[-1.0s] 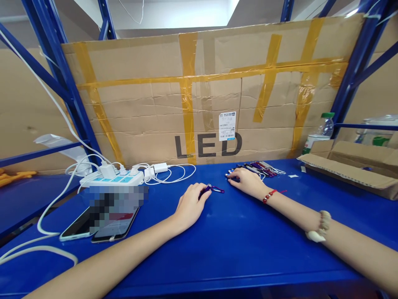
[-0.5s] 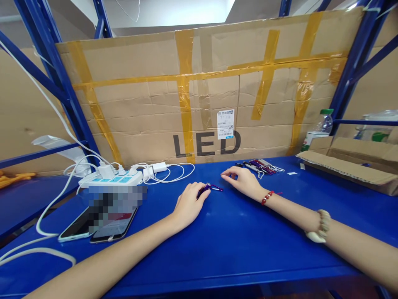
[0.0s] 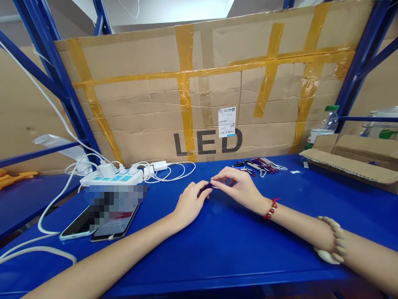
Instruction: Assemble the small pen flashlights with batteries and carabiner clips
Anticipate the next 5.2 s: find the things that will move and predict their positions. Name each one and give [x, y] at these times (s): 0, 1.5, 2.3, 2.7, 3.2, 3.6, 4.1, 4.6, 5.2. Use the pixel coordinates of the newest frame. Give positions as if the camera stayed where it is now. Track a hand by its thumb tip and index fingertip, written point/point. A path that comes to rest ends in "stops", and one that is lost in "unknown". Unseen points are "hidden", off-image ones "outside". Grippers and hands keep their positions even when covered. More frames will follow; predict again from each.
purple pen flashlight: [206, 188] [199, 184] [199, 183] [199, 183] [205, 182] [206, 187] [206, 185] [209, 186] [211, 191]
left hand: [210, 187]/[214, 191] [204, 181]/[204, 188] [204, 180]/[206, 186] [203, 181]/[205, 188] [205, 182]/[207, 191] [211, 186]/[213, 191] [210, 184]/[215, 180] [210, 186]/[217, 183] [212, 192]/[219, 194]
right hand: [213, 182]/[212, 182] [211, 206]/[207, 207] [210, 204]/[203, 203] [210, 205]/[203, 203] [214, 177]/[209, 174] [213, 180]/[211, 181] [212, 182]/[212, 182] [214, 185]/[213, 188] [215, 192]/[219, 196]

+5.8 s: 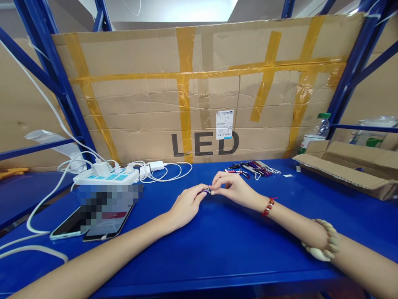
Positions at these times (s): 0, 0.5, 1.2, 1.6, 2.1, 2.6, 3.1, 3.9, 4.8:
left hand: [206, 192]/[215, 193] [206, 194]/[209, 197] [205, 192]/[206, 195] [205, 192]/[212, 191] [205, 191]/[212, 188] [206, 191]/[212, 188] [206, 190]/[212, 187] [207, 193]/[215, 193] [207, 195]/[211, 197]

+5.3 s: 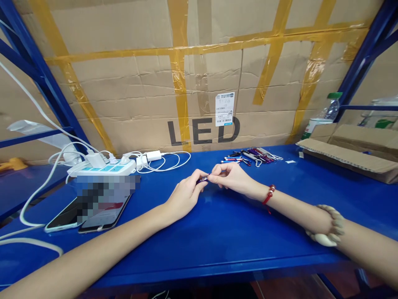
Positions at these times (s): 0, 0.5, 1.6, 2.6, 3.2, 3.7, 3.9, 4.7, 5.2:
right hand: [205, 179]/[214, 182] [205, 177]/[214, 181] [204, 175]/[215, 183] [206, 176]/[207, 178] [206, 178]/[206, 177] [209, 186]/[213, 187] [211, 189]/[215, 190] [207, 185]/[214, 185] [207, 182]/[213, 183]

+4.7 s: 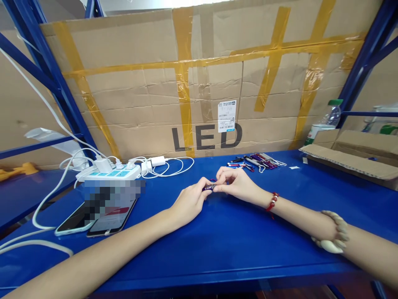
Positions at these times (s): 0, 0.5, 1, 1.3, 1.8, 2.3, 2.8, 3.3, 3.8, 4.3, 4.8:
left hand: [209, 189]/[213, 190] [209, 188]/[213, 189] [210, 188]/[213, 189] [209, 186]/[213, 185] [207, 183]/[216, 179] [207, 183]/[215, 178] [207, 182]/[215, 180] [207, 183]/[215, 182] [208, 185]/[214, 185] [210, 191]/[212, 193] [209, 188]/[211, 189]
right hand: [211, 190]/[218, 190] [211, 187]/[217, 188] [210, 187]/[216, 189] [210, 185]/[213, 186] [210, 183]/[210, 182] [211, 182]/[208, 181] [211, 182]/[211, 181] [211, 184]/[214, 185] [212, 185]/[215, 187] [213, 191]/[219, 194] [211, 185]/[220, 192]

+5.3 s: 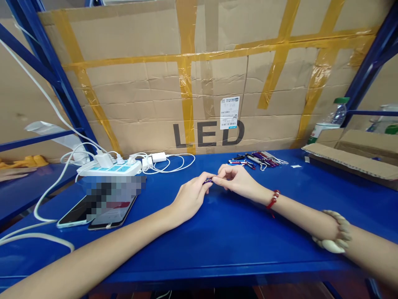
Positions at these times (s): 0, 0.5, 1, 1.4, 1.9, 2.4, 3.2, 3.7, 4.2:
purple pen flashlight: [208, 179] [207, 179] [206, 176] [210, 182] [213, 188] [211, 186] [210, 183] stops
left hand: [210, 182]/[216, 180] [208, 181]/[214, 179] [206, 178]/[211, 181] [210, 185]/[213, 188] [213, 189]/[217, 192] [212, 188]/[214, 189] [210, 186]/[212, 186] [212, 183]/[218, 180] [211, 183]/[216, 181]
right hand: [211, 180]/[222, 185] [210, 180]/[219, 184] [213, 178]/[210, 173] [216, 181]/[217, 187] [216, 190]/[222, 193] [215, 188]/[224, 190] [214, 187]/[222, 188] [211, 180]/[221, 185] [210, 183]/[219, 185]

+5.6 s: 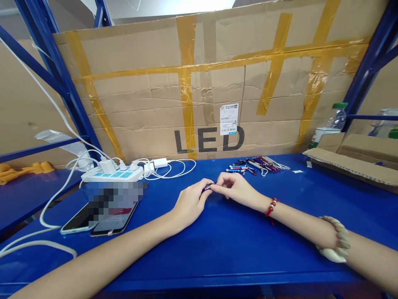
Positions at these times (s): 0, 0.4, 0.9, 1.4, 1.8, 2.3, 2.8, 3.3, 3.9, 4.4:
left hand: [211, 189]/[216, 186] [211, 189]/[216, 187] [209, 186]/[214, 185] [210, 187]/[216, 186] [210, 188]/[217, 188] [210, 188]/[218, 186] [210, 188]/[217, 186] [210, 188]/[212, 198] [212, 189]/[215, 197] [212, 192]/[215, 196]
right hand: [210, 189]/[219, 190] [210, 188]/[219, 191] [212, 185]/[210, 182] [213, 188]/[213, 188] [213, 188]/[215, 190] [213, 189]/[215, 190] [213, 190]/[216, 191] stops

